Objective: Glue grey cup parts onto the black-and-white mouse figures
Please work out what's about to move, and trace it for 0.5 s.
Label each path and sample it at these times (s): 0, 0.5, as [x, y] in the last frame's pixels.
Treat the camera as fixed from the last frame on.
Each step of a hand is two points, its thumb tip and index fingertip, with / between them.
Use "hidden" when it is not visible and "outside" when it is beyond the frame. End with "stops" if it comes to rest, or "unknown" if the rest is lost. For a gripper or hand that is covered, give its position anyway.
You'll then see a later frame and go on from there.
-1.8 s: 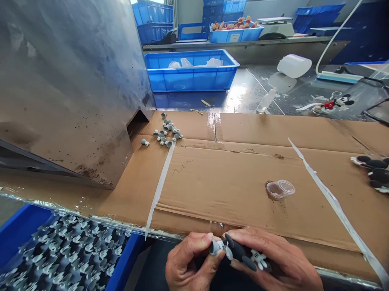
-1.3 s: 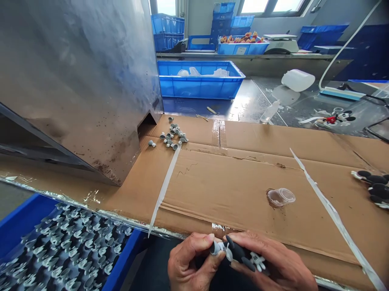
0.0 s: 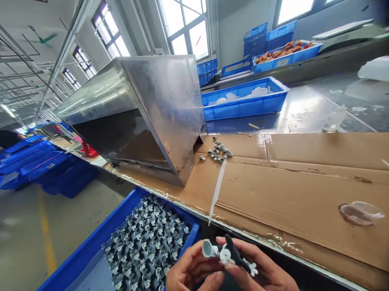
black-and-white mouse figure: [253, 273] outside
small grey cup part: [225, 264] [181, 287]

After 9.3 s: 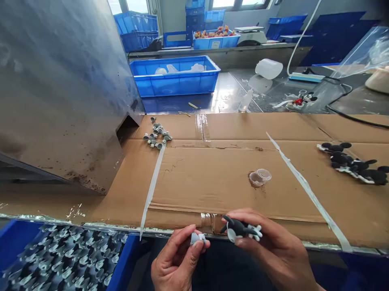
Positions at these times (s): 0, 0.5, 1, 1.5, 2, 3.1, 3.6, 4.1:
black-and-white mouse figure: [241, 230] [230, 230] [228, 230] [226, 232] [226, 234] stops
small grey cup part: [198, 238] [204, 234] [204, 234] [205, 234] stops
left hand: [206, 238]/[192, 227] [214, 232]/[199, 227] [213, 234]/[201, 229] [214, 235]/[201, 228] [213, 236]/[203, 228] [211, 239]/[204, 232] stops
right hand: [237, 234]/[229, 218] [224, 236]/[220, 221] [226, 232]/[220, 221] [224, 235]/[216, 223] [223, 235]/[217, 223] [220, 235]/[217, 225] [223, 243]/[215, 227] [222, 242]/[215, 228]

